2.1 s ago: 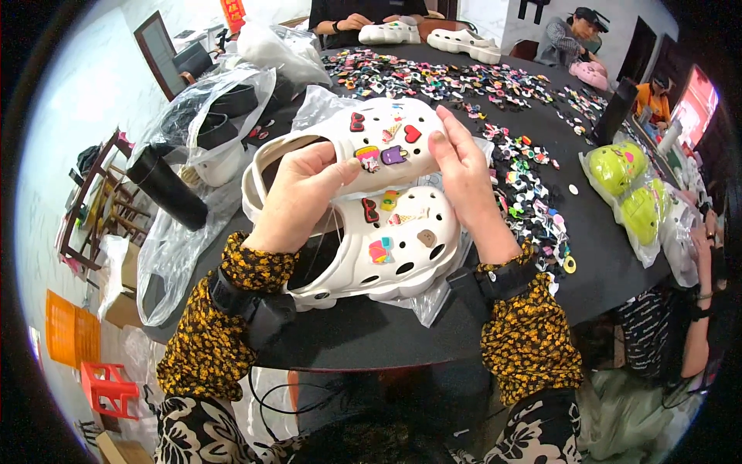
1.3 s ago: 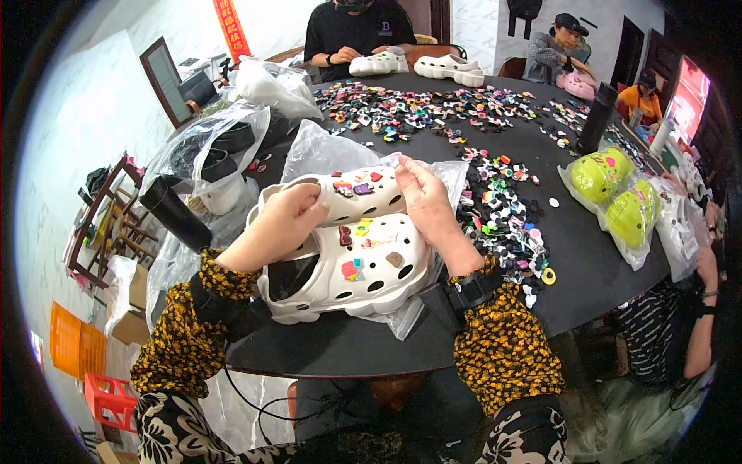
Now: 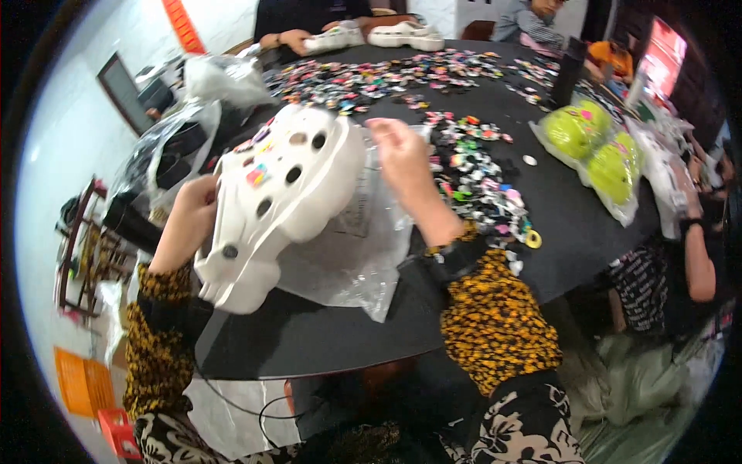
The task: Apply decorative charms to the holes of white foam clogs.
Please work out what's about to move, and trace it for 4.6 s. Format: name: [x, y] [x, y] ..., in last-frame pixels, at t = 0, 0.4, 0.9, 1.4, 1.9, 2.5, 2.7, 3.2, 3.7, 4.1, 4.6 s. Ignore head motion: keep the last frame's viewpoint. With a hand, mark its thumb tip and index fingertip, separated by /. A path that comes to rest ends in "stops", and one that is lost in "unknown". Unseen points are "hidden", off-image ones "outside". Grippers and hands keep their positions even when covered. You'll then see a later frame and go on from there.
white clog with heart and purple charms: [249, 142] [267, 155] [268, 181] [268, 181] [268, 181] [268, 181] [271, 182] [270, 183] [262, 185] [270, 159] [474, 112]
white clog with colorful block charm: [278, 197] [306, 215] [320, 217] [320, 217] [320, 217] [320, 217] [320, 217] [318, 218] [318, 213] [354, 189] [561, 153]
flat clear plastic bag: [354, 249] [354, 249] [354, 249] [354, 249] [354, 249] [353, 263] [350, 260] [361, 219] [359, 224] [426, 163] [489, 225]
left hand: [228, 198]/[232, 192] [257, 196]/[253, 198] [209, 169]/[213, 166] [228, 198]/[233, 204] [227, 197]/[233, 196] [232, 190]/[242, 183] [229, 191]/[241, 185] [228, 191]/[240, 182] [222, 190]/[234, 182] [223, 170]/[236, 159] [414, 114]/[425, 105]
right hand: [371, 124]/[368, 127] [380, 122]/[372, 123] [392, 124]/[383, 125] [396, 126]/[390, 124] [435, 156]/[430, 149] [399, 228]/[403, 231] [397, 222]/[400, 230] [371, 223]/[371, 227] [369, 193]/[366, 201] [434, 151]/[429, 160] [612, 123]/[611, 135]

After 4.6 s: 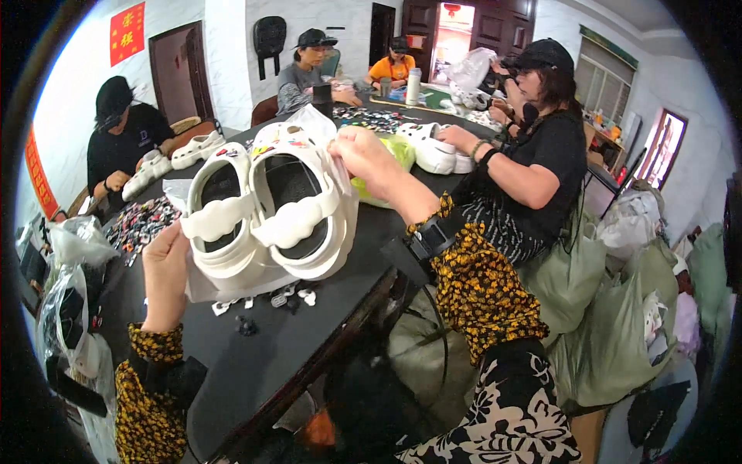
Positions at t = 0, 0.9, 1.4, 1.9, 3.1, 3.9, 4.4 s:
white clog with heart and purple charms: [223, 209] [320, 238] stops
white clog with colorful block charm: [299, 197] [358, 207] stops
flat clear plastic bag: [243, 282] [313, 261] stops
green woven sack: [429, 354] [429, 354] [451, 365] [451, 378] [460, 372] [465, 378] [454, 376]
left hand: [186, 233]/[193, 221] [273, 238]/[271, 222] [238, 367]/[246, 350] [225, 413]/[227, 398] unknown
right hand: [328, 147]/[331, 156] [423, 198]/[415, 195] [459, 326]/[464, 316] [491, 359]/[496, 350] [452, 454]/[442, 456] [524, 395]/[527, 392] [467, 375]/[471, 368]

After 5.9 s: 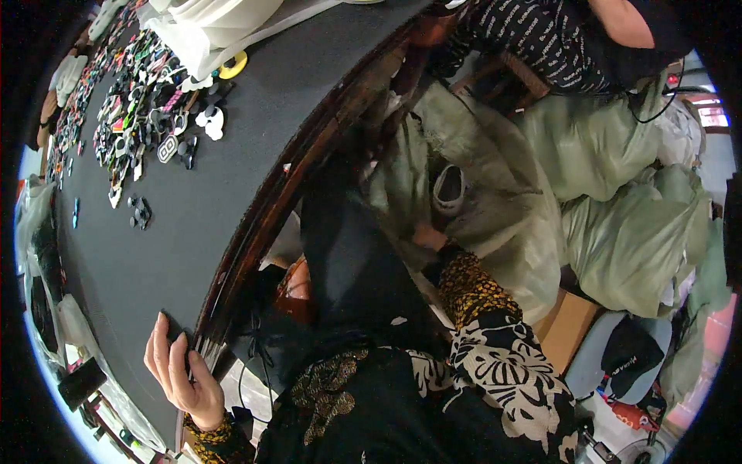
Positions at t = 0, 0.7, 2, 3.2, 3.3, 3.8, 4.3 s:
green woven sack: [481, 203] [467, 219] [470, 217] [470, 217] [470, 217] [467, 242] [455, 254]
pair of white clogs with cartoon charms: hidden hidden hidden [487, 171] [481, 172] [466, 182] [524, 191]
crinkled clear plastic bag: hidden hidden hidden [471, 180] [464, 182] [454, 190] [518, 192]
left hand: [187, 351]/[180, 335] [187, 351]/[178, 334] [189, 348]/[180, 331] [342, 318]/[344, 289] [373, 282]/[378, 234] [412, 240]/[416, 224] [403, 296]/[402, 277]
right hand: [418, 228]/[421, 221] [469, 203]/[480, 198] [489, 225]/[494, 216] [504, 217]/[503, 206] [494, 226]/[493, 215] [502, 196]/[498, 188] [557, 214]/[559, 210]

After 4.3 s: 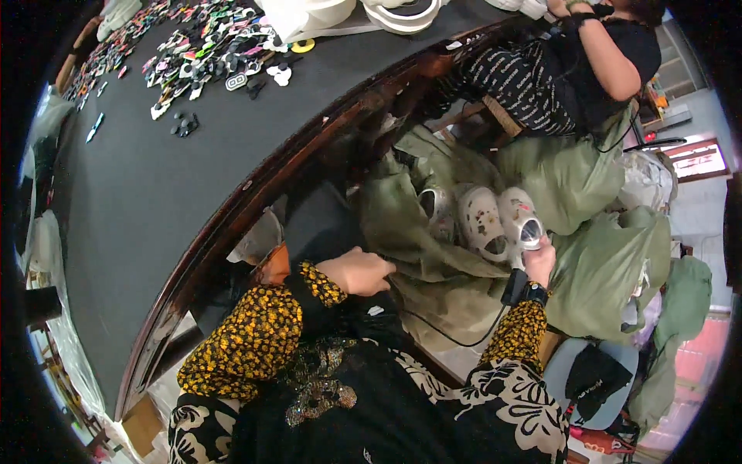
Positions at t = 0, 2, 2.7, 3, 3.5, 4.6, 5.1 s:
green woven sack: [435, 267] [301, 248] stops
pair of white clogs with cartoon charms: [501, 223] [115, 169] [128, 153] [128, 153] [128, 153] [135, 157] [116, 160]
crinkled clear plastic bag: [496, 220] [100, 155] [112, 150] [126, 138] [121, 146] [114, 167] [109, 164]
right hand: [531, 242]/[532, 239] [94, 42]/[90, 55] [214, 33]/[215, 19] outside [154, 84]/[143, 59] [157, 98]/[148, 89] [90, 109]/[98, 92]

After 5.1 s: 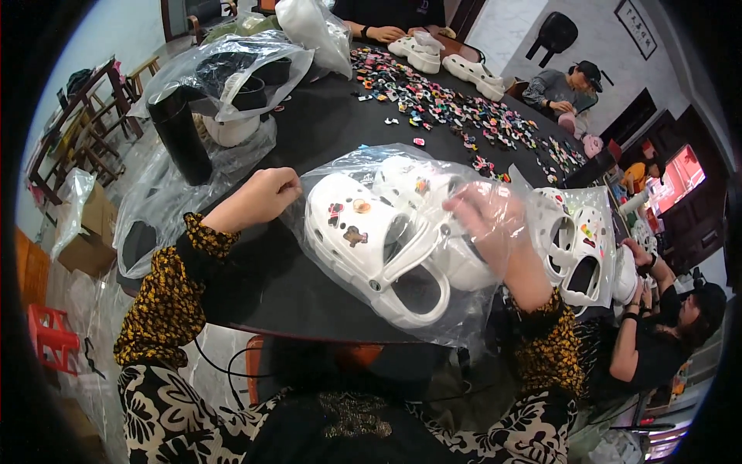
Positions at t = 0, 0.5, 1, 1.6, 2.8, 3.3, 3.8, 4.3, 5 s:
pair of white clogs with cartoon charms: [394, 226] [392, 226] [396, 227] [444, 285] [566, 271] [423, 193] [391, 210] stops
crinkled clear plastic bag: [406, 238] [410, 245] [422, 248] [443, 291] [386, 222] [346, 233] [380, 135] stops
left hand: [296, 190]/[295, 188] [301, 192]/[299, 190] [302, 168]/[306, 167] [361, 180]/[352, 199] [347, 154]/[352, 119] [353, 267]/[363, 240] [333, 218]/[337, 210] [289, 156]/[291, 142] [372, 227]/[381, 189]
right hand: [450, 210]/[457, 204] [437, 266]/[427, 249] [439, 271]/[439, 254] [532, 306]/[533, 310] [655, 301]/[628, 311] [519, 170]/[515, 191] [406, 199]/[414, 220] [360, 262]/[367, 219] [414, 261]/[421, 226]

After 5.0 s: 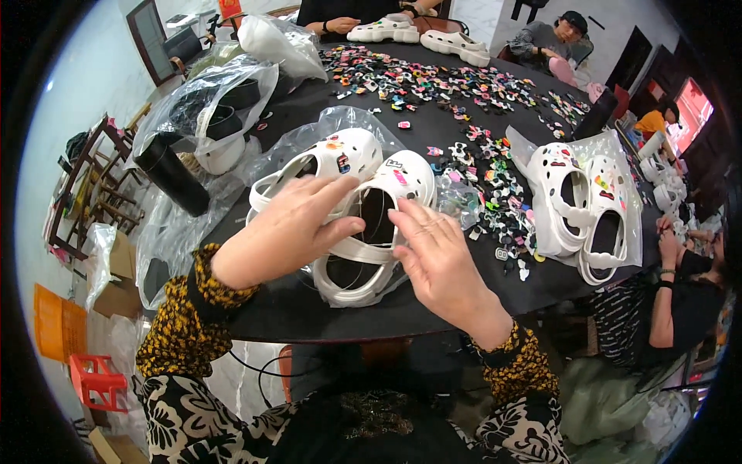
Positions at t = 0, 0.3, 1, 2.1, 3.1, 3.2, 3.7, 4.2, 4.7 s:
pair of white clogs with cartoon charms: [359, 203] [359, 203] [359, 203] [365, 195] [357, 183] [357, 182] [349, 184] [356, 182] [355, 182]
left hand: [348, 221]/[352, 181] [300, 236]/[301, 211] [263, 275]/[264, 266] [321, 183]/[305, 179] [333, 199]/[315, 196] [332, 199]/[315, 195] [335, 199]/[320, 194] [334, 200]/[318, 193] [334, 198]/[314, 191]
right hand: [402, 248]/[401, 210] [425, 239]/[422, 205] [451, 231]/[446, 210] [361, 286]/[360, 258] [471, 134]/[465, 128] [461, 138]/[455, 134] [458, 152]/[456, 147] [448, 171]/[444, 161] [455, 176]/[452, 165]

